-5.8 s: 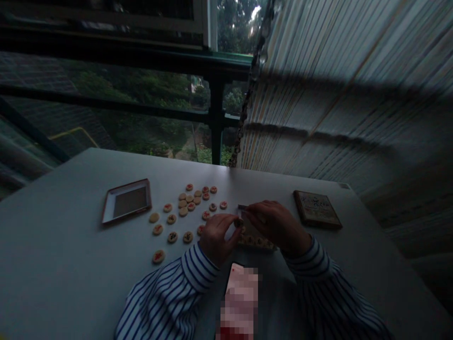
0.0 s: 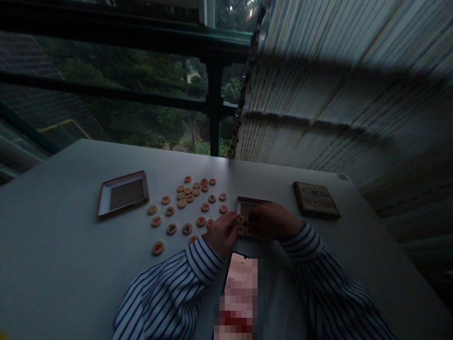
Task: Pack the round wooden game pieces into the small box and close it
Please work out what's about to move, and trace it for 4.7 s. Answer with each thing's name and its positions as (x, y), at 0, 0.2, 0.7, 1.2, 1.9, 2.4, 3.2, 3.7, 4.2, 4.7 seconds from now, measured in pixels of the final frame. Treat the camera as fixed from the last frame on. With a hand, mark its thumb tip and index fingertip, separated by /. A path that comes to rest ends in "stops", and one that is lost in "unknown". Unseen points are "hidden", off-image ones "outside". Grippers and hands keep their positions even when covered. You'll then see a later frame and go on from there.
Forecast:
left hand: (236, 226)/(242, 216) (236, 226)/(241, 216) (236, 226)/(241, 217) (236, 226)/(241, 217) (236, 227)/(242, 217) (235, 223)/(239, 213) (217, 213)/(218, 213) (156, 199)/(157, 198) (166, 212)/(168, 205) (170, 213)/(171, 204)
right hand: (253, 221)/(254, 223) (253, 222)/(254, 224) (254, 223)/(255, 225) (254, 222)/(255, 225) (254, 222)/(253, 225) (259, 203)/(258, 203) (256, 201)/(254, 202) (237, 202)/(235, 200) (195, 216)/(194, 213) (188, 221)/(184, 215)

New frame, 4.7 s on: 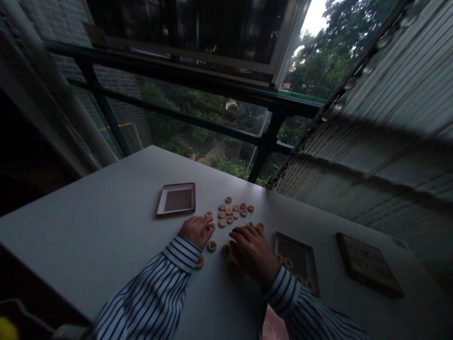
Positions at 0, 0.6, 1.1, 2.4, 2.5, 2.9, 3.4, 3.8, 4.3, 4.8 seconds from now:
round wooden game piece: (211, 227) (212, 225) (215, 222) (254, 235) (257, 235) (269, 232) (276, 243) (276, 247) (274, 245) (273, 245)
left hand: (210, 229)/(212, 220) (212, 228)/(214, 219) (215, 226)/(215, 217) (253, 240)/(257, 229) (256, 239)/(259, 229) (268, 237)/(270, 225) (273, 249)/(276, 239) (272, 252)/(275, 241) (272, 251)/(270, 242) (272, 248)/(267, 241)
right hand: (233, 244)/(229, 237) (235, 243)/(231, 236) (241, 237)/(236, 230) (280, 246)/(274, 235) (283, 246)/(275, 235) (292, 241)/(286, 237) (283, 247)/(278, 244) (281, 251)/(276, 247) stops

